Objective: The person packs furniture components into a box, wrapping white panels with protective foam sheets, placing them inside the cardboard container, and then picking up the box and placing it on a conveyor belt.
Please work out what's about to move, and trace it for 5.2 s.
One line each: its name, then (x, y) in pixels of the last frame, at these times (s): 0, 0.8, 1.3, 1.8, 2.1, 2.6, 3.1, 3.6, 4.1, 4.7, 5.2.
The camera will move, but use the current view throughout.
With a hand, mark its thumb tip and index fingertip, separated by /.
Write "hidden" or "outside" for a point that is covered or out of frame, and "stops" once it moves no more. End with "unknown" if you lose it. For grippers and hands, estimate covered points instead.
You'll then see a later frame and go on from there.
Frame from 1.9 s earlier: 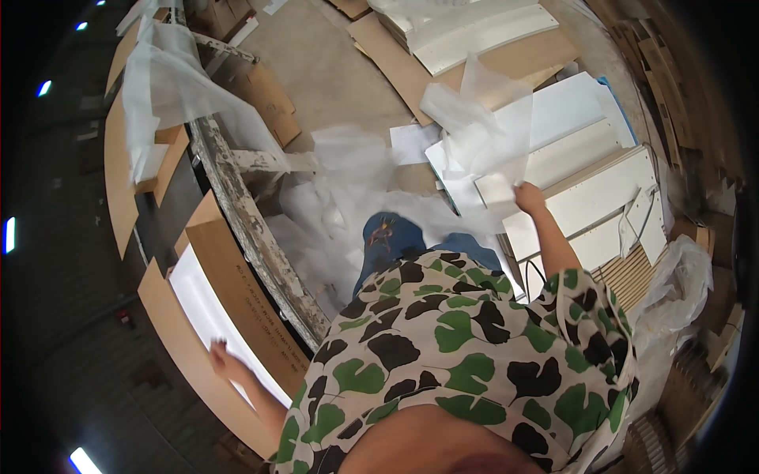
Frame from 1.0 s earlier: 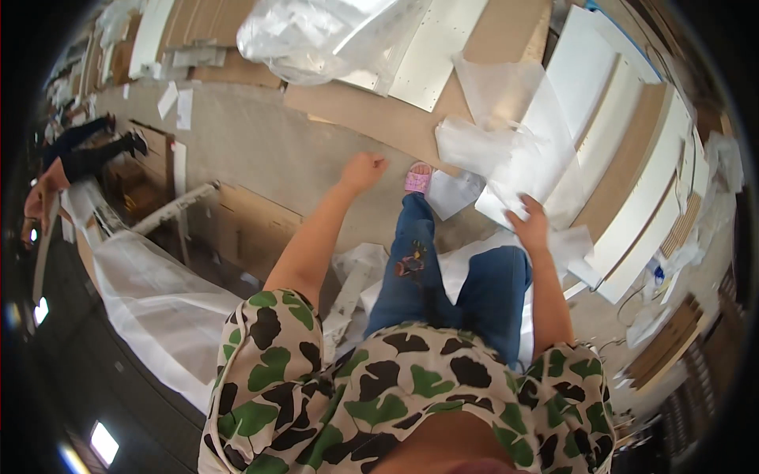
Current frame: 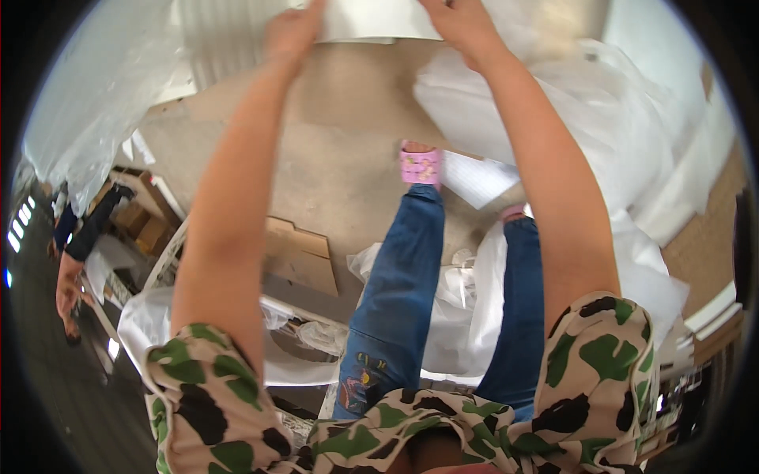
narrow white drilled panel: (374, 14) (722, 254) (697, 242) (695, 221) (727, 299) (641, 458) hidden outside outside outside outside
left hand: outside/(313, 19) (580, 122)/(553, 123) (671, 144)/(652, 152) (672, 140)/(652, 122) (686, 216)/(671, 185) (690, 244)/(655, 224) unknown
right hand: outside (544, 186)/(549, 165) (658, 235)/(656, 236) (629, 236)/(627, 227) (632, 303)/(630, 277) (572, 447)/(569, 438) outside outside (326, 451)/(326, 440) (340, 460)/(341, 449) (384, 468)/(385, 469)

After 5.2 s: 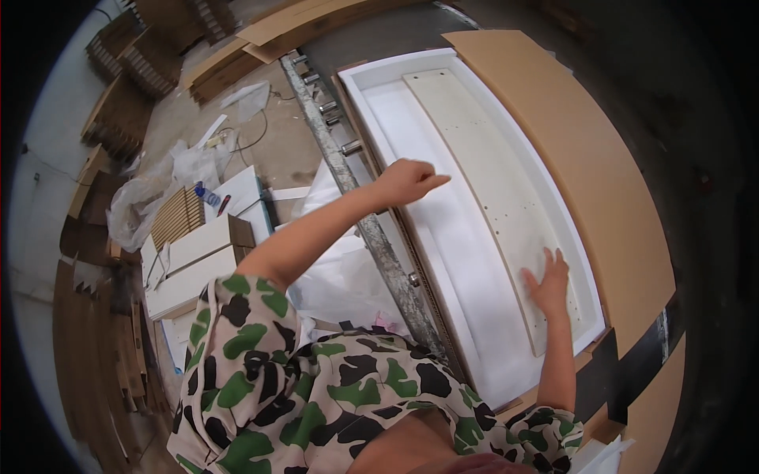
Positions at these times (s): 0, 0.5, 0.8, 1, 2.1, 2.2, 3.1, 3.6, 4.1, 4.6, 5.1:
narrow white drilled panel: (504, 199) (480, 187) (480, 187) hidden hidden hidden hidden hidden hidden hidden hidden
white foam block: hidden hidden hidden hidden hidden hidden (300, 453) outside outside outside outside
left hand: (446, 181)/(424, 188) (260, 342)/(268, 352) (289, 378)/(290, 382) (300, 426)/(303, 429) (452, 448)/(453, 445) outside/(434, 473) outside outside outside outside outside
right hand: (531, 271)/(547, 254) (521, 261)/(529, 243) (489, 215)/(499, 197) (365, 264)/(370, 234) (310, 460)/(311, 458) (305, 453)/(305, 452) (296, 447)/(297, 446) (328, 464)/(333, 462) outside outside outside

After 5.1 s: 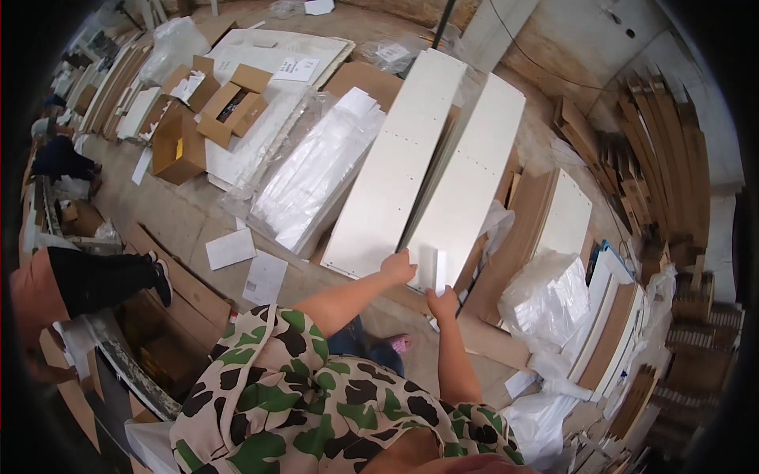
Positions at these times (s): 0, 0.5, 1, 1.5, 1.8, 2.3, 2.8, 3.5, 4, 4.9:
white foam block: (439, 271) (448, 279) (380, 270) (352, 263) (360, 261) (386, 282) (453, 334) (452, 393) (461, 434) outside
wide white drilled panel: (474, 178) (465, 181) (400, 169) (397, 174) (396, 170) (412, 165) (446, 205) (419, 270) (424, 318) (560, 454)
left hand: (416, 267)/(405, 257) (423, 215)/(407, 224) (349, 217)/(334, 231) (339, 237)/(325, 241) (337, 232)/(320, 229) (349, 232)/(341, 241) (405, 273)/(406, 282) (429, 177)/(430, 186) (429, 238)/(427, 237) (641, 444)/(643, 440)
right hand: (428, 291)/(444, 288) (428, 295)/(431, 288) (365, 294)/(371, 295) (348, 285)/(363, 276) (348, 281)/(360, 275) (368, 292)/(368, 285) (433, 329)/(435, 316) (438, 383)/(438, 379) (452, 431)/(447, 426) outside

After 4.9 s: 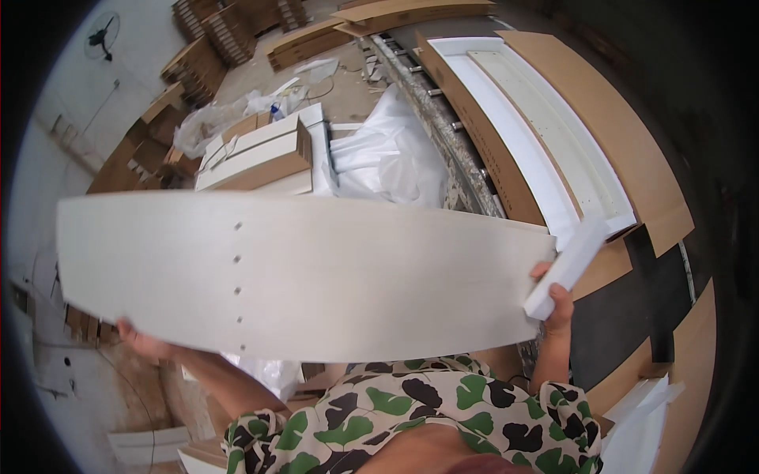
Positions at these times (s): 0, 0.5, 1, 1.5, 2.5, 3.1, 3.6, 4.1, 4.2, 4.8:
white foam block: (567, 267) (626, 323) (626, 250) (586, 246) (579, 240) (587, 280) hidden hidden hidden hidden
wide white drilled panel: (296, 278) (501, 164) (529, 150) (516, 158) (514, 182) stops
left hand: (124, 317)/(128, 284) (412, 64)/(424, 69) (478, 77)/(481, 80) (497, 85)/(498, 80) (516, 128)/(529, 121) unknown
right hand: (555, 289)/(538, 273) (620, 316)/(609, 310) (619, 241)/(610, 243) (596, 230)/(590, 237) (563, 236)/(568, 259) (568, 291)/(585, 289) (550, 322)/(562, 315) (561, 304)/(578, 305) (563, 306)/(579, 308) (532, 139)/(530, 137)

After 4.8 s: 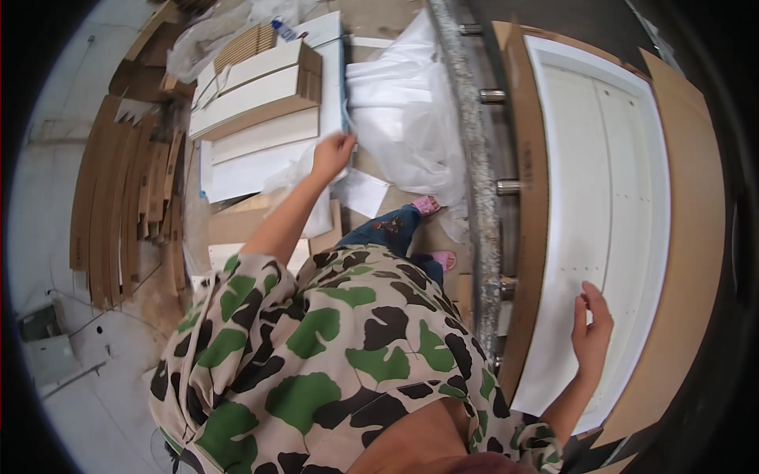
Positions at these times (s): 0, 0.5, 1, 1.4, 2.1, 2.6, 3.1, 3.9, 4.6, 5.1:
large translucent foam sheet: (409, 130) (409, 130) (409, 130) (393, 133) (489, 232) (500, 418) (505, 468) (512, 439) (470, 464) outside
left hand: (353, 139)/(349, 143) (390, 256)/(385, 255) (419, 307)/(409, 286) (414, 300)/(406, 280) (439, 154)/(434, 118) (535, 291)/(559, 248) (605, 346)/(609, 320) unknown
right hand: (584, 301)/(587, 286) (512, 237)/(509, 220) (410, 168)/(407, 162) (415, 177)/(417, 173) (502, 407)/(517, 392) outside outside outside outside outside

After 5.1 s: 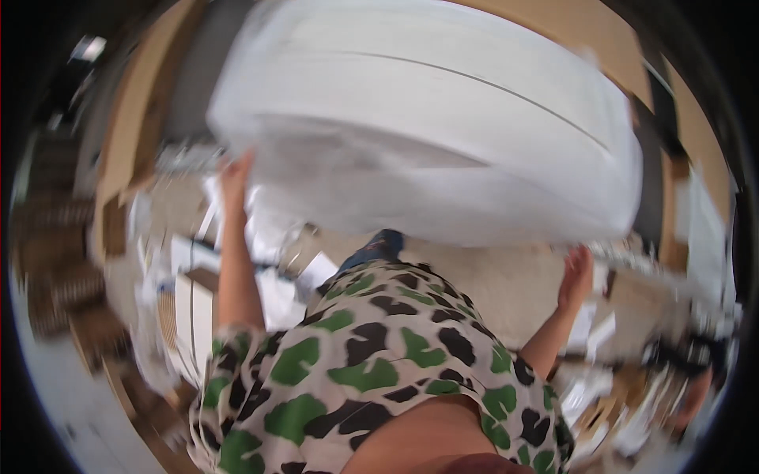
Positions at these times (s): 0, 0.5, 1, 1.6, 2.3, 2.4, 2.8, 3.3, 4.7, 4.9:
large translucent foam sheet: (427, 130) (426, 133) (434, 143) (439, 147) (468, 140) (466, 135) (456, 130) (471, 129) (442, 115) (422, 109)
left hand: (251, 156)/(242, 160) (255, 115)/(235, 116) (269, 112)/(258, 101) (264, 111)/(263, 98) (224, 81)/(232, 72) (252, 43)/(260, 32) (353, 62)/(346, 42) (334, 42)/(311, 44) (350, 41)/(340, 45) (320, 68)/(314, 65)
right hand: (591, 260)/(584, 249) (611, 237)/(611, 228) (569, 240)/(558, 226) (562, 241)/(551, 231) (643, 316)/(651, 311) (682, 285)/(691, 280) (585, 146)/(589, 138) (599, 134)/(608, 139) (599, 140)/(604, 135) (580, 115)/(583, 106)

